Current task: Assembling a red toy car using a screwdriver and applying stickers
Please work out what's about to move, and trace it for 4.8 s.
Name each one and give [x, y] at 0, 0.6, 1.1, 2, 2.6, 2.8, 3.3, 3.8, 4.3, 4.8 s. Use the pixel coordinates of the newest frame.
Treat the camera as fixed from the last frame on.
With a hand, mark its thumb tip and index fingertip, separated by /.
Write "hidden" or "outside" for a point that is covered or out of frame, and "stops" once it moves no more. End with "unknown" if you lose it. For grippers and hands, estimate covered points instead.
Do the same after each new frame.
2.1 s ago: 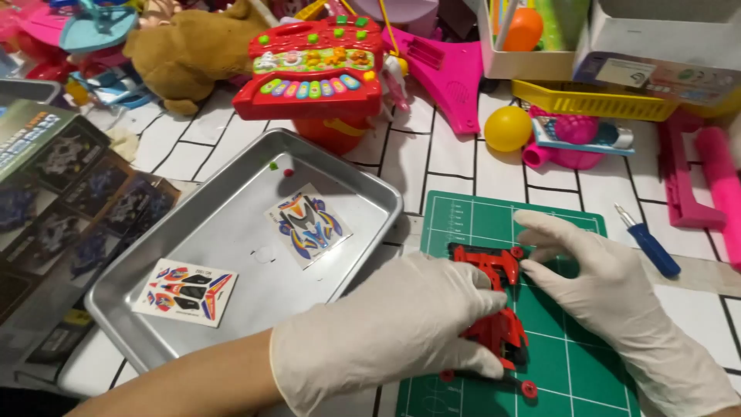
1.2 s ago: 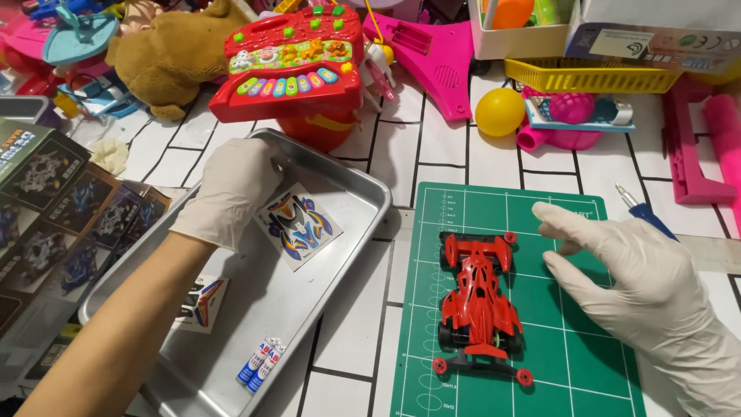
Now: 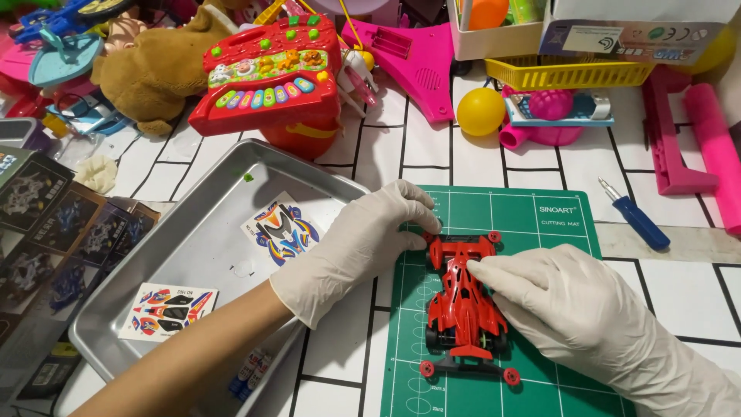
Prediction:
left hand: [417, 250]/[432, 233] [417, 249]/[431, 234] [418, 252]/[431, 237] [419, 244]/[430, 231] [415, 235]/[446, 225] [392, 214]/[421, 191] [237, 229]/[244, 228] [220, 269]/[232, 260] [221, 265]/[235, 263] [347, 271]/[359, 267]
right hand: [499, 290]/[477, 262] [496, 292]/[477, 268] [497, 294]/[475, 271] [492, 299]/[471, 274] [495, 302]/[471, 274] [506, 295]/[481, 269] [528, 269]/[500, 268] [576, 243]/[555, 219] [630, 231]/[643, 204] [647, 216]/[649, 210]

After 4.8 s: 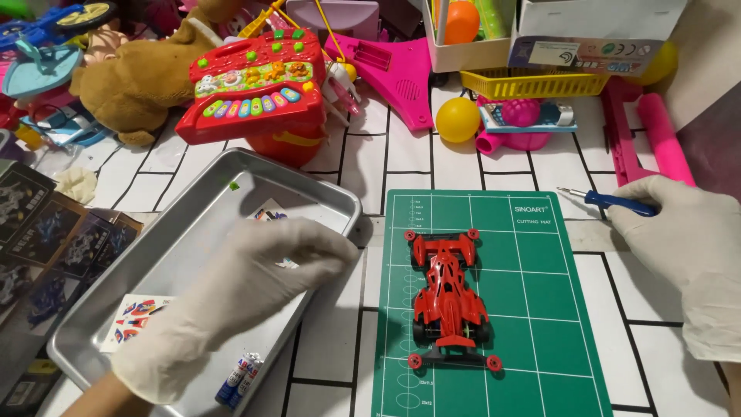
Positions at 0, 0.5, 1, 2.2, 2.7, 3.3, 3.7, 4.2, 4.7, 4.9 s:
blue-handled screwdriver: [610, 203] [544, 242] [510, 269] [508, 273] [501, 275] [506, 276] [512, 275] [516, 274] [524, 198] [508, 199]
tiny metal screw: hidden [472, 250] [445, 272] [440, 274] [432, 272] [433, 279] [439, 275] [447, 278] [481, 223] [470, 224]
left hand: [341, 266]/[352, 261] [451, 288]/[457, 253] [443, 280]/[448, 243] [443, 280]/[450, 242] [439, 279]/[442, 237] [444, 288]/[446, 247] [442, 280]/[447, 245] [441, 286]/[445, 239] [450, 290]/[457, 263] [452, 295]/[457, 275]
right hand: [613, 209]/[613, 204] [549, 257]/[553, 219] [519, 282]/[520, 247] [509, 295]/[529, 237] [507, 302]/[526, 230] [511, 304]/[531, 228] [515, 301]/[541, 224] [517, 298]/[544, 222] [530, 209]/[546, 159] [511, 212]/[523, 163]

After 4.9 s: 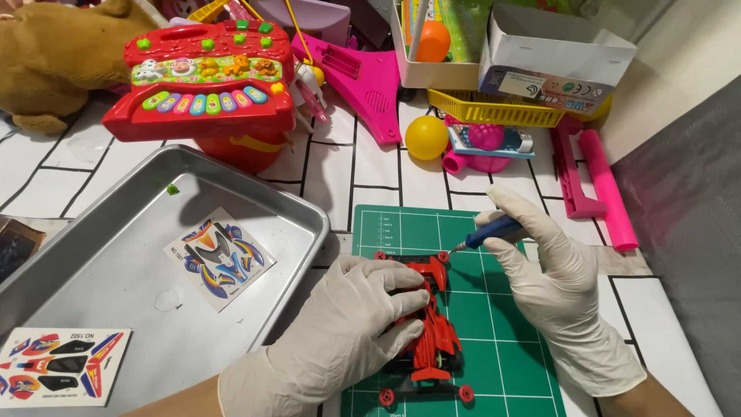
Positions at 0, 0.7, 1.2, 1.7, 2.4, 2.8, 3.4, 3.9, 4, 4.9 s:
blue-handled screwdriver: [491, 232] [478, 237] [471, 239] [471, 241] [471, 245] stops
right hand: [486, 240]/[501, 193] [476, 243]/[484, 200] [481, 244]/[468, 203] [471, 244]/[472, 206] [471, 245]/[470, 215] [480, 248]/[477, 206] [483, 249]/[482, 206] [475, 250]/[477, 222] [481, 246]/[482, 216] [474, 250]/[481, 216]

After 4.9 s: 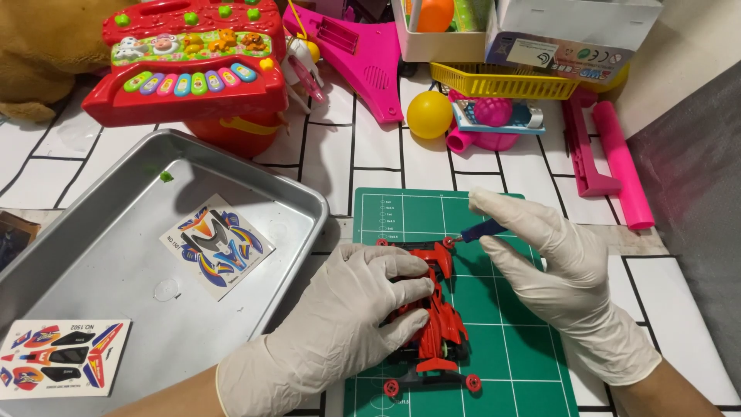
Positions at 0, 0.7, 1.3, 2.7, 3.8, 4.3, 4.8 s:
blue-handled screwdriver: [483, 231] [485, 233] [538, 231] [525, 273] [494, 310] [493, 310] [486, 303]
tiny metal screw: [177, 295] [177, 295] hidden hidden [414, 297] [415, 301] [415, 294]
left hand: [428, 315]/[430, 289] [429, 316]/[432, 289] [416, 286]/[437, 251] [309, 264]/[315, 258] [408, 305]/[419, 271] [407, 308]/[418, 276] [405, 297]/[416, 266]
right hand: [480, 233]/[487, 197] [476, 235]/[488, 198] [523, 237]/[526, 207] [512, 276]/[535, 226] [497, 333]/[483, 290] [497, 331]/[484, 290] [491, 319]/[481, 276]

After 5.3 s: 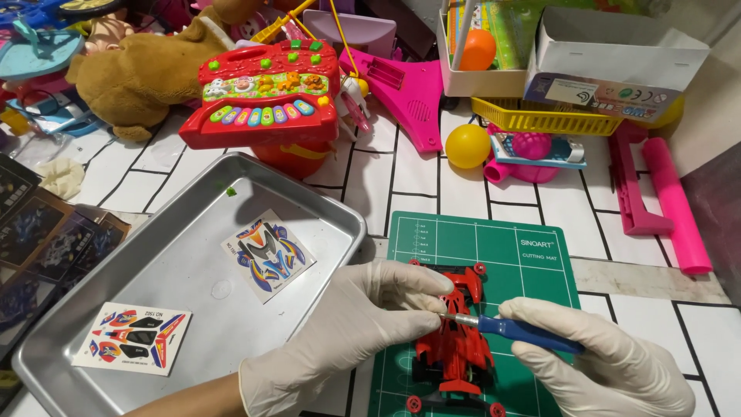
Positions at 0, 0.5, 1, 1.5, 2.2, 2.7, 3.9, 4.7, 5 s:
red toy car: [456, 337] [456, 337] [456, 337] [441, 327] [444, 329] [446, 328] stops
blue-handled screwdriver: [516, 331] [523, 329] [487, 385] [448, 399] [426, 405] [424, 404] [428, 414] hidden hidden
tiny metal screw: [443, 315] [443, 312] [423, 387] [413, 404] [405, 409] hidden hidden hidden hidden
left hand: [438, 319]/[446, 288] [436, 325]/[444, 286] [397, 342]/[399, 355] [394, 377]/[385, 394] [394, 412]/[408, 404] [397, 412]/[418, 404] outside/[422, 408] stops
right hand: [517, 347]/[517, 305] [528, 348]/[524, 301] [495, 404]/[478, 341] [486, 414]/[425, 352] [450, 411]/[407, 362] outside/[400, 368] outside/[415, 390] outside outside

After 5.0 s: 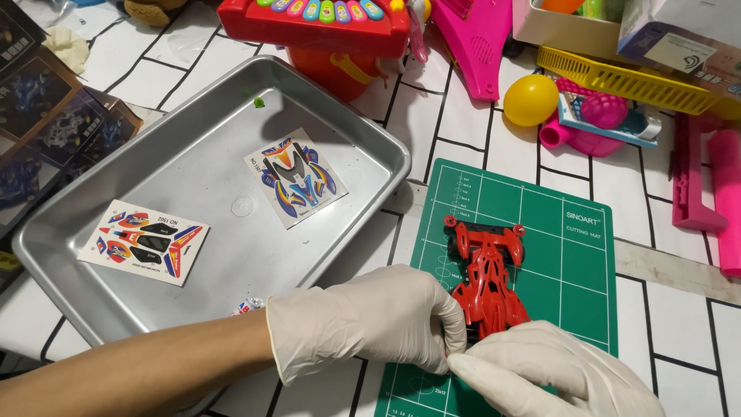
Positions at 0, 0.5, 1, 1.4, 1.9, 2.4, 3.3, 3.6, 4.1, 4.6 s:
blue-handled screwdriver: hidden [507, 371] hidden hidden hidden hidden hidden hidden hidden [527, 375]
right hand: [472, 386]/[481, 397] [484, 390]/[466, 353] [506, 394]/[448, 350] [486, 397]/[464, 382] [475, 391]/[444, 364] [455, 391]/[452, 375] [474, 399]/[455, 376] [486, 393]/[462, 363] [465, 373]/[513, 407] [532, 401]/[515, 331]

